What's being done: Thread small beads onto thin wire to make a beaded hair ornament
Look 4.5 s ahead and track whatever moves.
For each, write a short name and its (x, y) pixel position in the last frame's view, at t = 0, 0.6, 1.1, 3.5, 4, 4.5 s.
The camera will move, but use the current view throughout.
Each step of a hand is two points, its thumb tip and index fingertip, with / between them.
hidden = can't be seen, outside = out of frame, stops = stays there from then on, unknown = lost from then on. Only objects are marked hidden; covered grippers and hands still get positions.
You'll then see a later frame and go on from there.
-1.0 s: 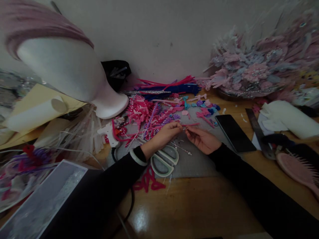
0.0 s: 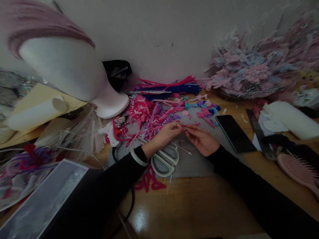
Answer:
thin beaded wire: (181, 147) (181, 148) (181, 148) hidden hidden (188, 157)

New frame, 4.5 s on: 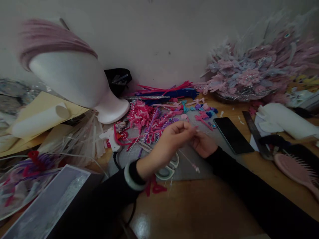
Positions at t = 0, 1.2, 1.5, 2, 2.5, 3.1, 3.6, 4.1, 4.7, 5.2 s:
thin beaded wire: (186, 158) (182, 133) stops
left hand: (196, 134)/(192, 141) (185, 133)/(183, 135) (185, 133)/(183, 135) (185, 135)/(184, 136) (186, 134)/(184, 137) (186, 136)/(184, 138) (185, 135)/(183, 136) stops
right hand: (188, 131)/(188, 129) (186, 133)/(189, 129) (187, 133)/(187, 130) (186, 133)/(185, 133) (185, 134)/(185, 135) (187, 135)/(189, 134) (190, 135)/(191, 130) (189, 134)/(187, 130) stops

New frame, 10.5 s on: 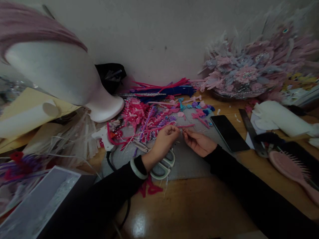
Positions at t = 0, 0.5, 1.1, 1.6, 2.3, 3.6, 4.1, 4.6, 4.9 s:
thin beaded wire: (181, 130) (182, 130) (180, 131) (179, 130) (178, 131) (175, 128) stops
left hand: (181, 130)/(179, 133) (181, 130)/(179, 134) (181, 133)/(179, 135) (181, 133)/(178, 135) (179, 131)/(177, 133) (174, 126)/(170, 130) (174, 126)/(171, 129) (175, 127)/(172, 129) (176, 128)/(173, 130)
right hand: (184, 131)/(185, 129) (184, 131)/(185, 130) (181, 132)/(182, 131) (182, 130)/(182, 131) (183, 135)/(184, 129) (182, 135)/(178, 131) (184, 134)/(181, 135) stops

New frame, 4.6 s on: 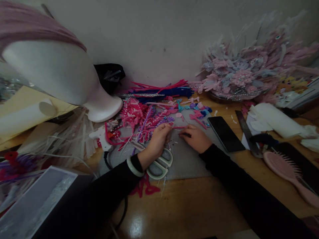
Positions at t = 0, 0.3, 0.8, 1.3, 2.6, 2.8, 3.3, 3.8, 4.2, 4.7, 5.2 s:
left hand: (173, 127)/(170, 130) (174, 129)/(171, 131) (176, 130)/(173, 133) (178, 132)/(175, 133) (178, 135)/(178, 134) stops
right hand: (180, 135)/(178, 135) (181, 136)/(179, 137) (178, 135)/(179, 133) (179, 133)/(176, 131) (179, 132)/(178, 134) (179, 132)/(179, 135) (180, 133)/(180, 130) (180, 132)/(180, 128) (180, 132)/(181, 128) (179, 133)/(179, 130) (180, 133)/(179, 130)

